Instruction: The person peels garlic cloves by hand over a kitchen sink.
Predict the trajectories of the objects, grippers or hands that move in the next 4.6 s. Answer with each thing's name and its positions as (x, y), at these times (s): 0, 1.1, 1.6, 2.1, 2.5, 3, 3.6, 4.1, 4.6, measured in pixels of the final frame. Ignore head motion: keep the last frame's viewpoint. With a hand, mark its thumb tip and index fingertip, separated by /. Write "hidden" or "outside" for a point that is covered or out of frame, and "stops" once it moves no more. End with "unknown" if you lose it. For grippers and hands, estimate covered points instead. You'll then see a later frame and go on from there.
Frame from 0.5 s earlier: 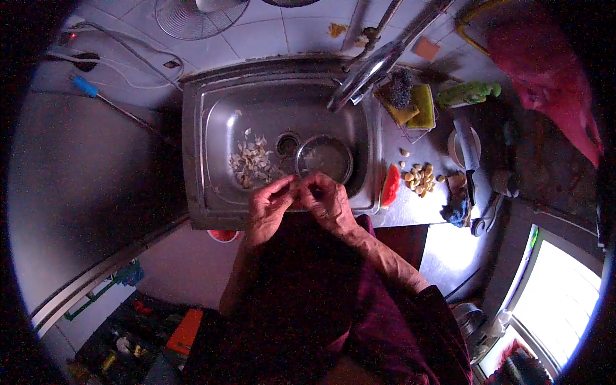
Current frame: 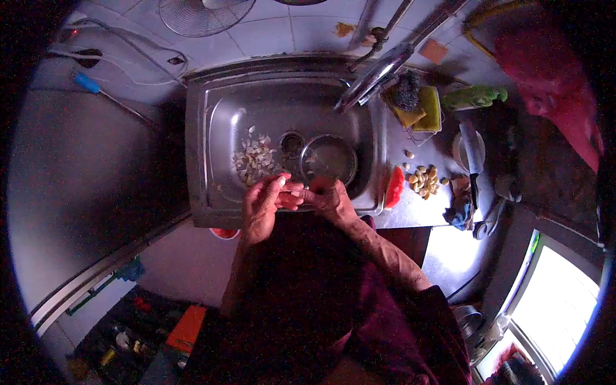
garlic clove: (288, 186) (299, 187) (299, 185) (299, 188) (299, 187) (257, 177) hidden hidden hidden
left hand: (279, 180)/(290, 177) (284, 192)/(292, 183) (288, 196)/(293, 184) (289, 194)/(293, 184) (284, 184)/(291, 183) (248, 174)/(258, 170) (335, 168)/(337, 162) (327, 172)/(325, 172) (326, 180)/(328, 174)
right hand: (306, 197)/(307, 196) (307, 186)/(300, 187) (309, 187)/(305, 189) (310, 192)/(308, 191) (311, 184)/(307, 188) (289, 201)/(293, 204) (350, 210)/(347, 192) (358, 213)/(354, 204) (364, 212)/(359, 205)

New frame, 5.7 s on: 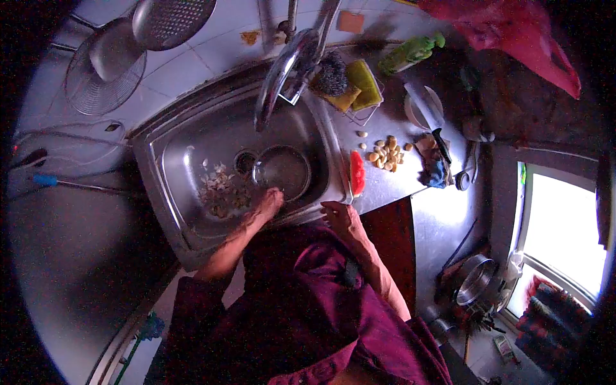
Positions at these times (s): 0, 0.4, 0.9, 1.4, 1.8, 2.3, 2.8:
small steel bowl: (281, 173) (280, 174) (253, 177) (201, 159) (236, 156) (285, 154) (286, 142)
left hand: (275, 197)/(275, 196) (232, 197)/(229, 195) (211, 231)/(210, 227) (209, 230)/(209, 228) (200, 229)/(203, 228) (197, 228)/(206, 222) (200, 224)/(204, 217)
right hand: (333, 210)/(329, 203) (311, 176)/(311, 172) (272, 182)/(270, 176) (248, 169)/(239, 159) (274, 171)/(269, 167) (302, 175)/(302, 170) (304, 156)/(304, 157)

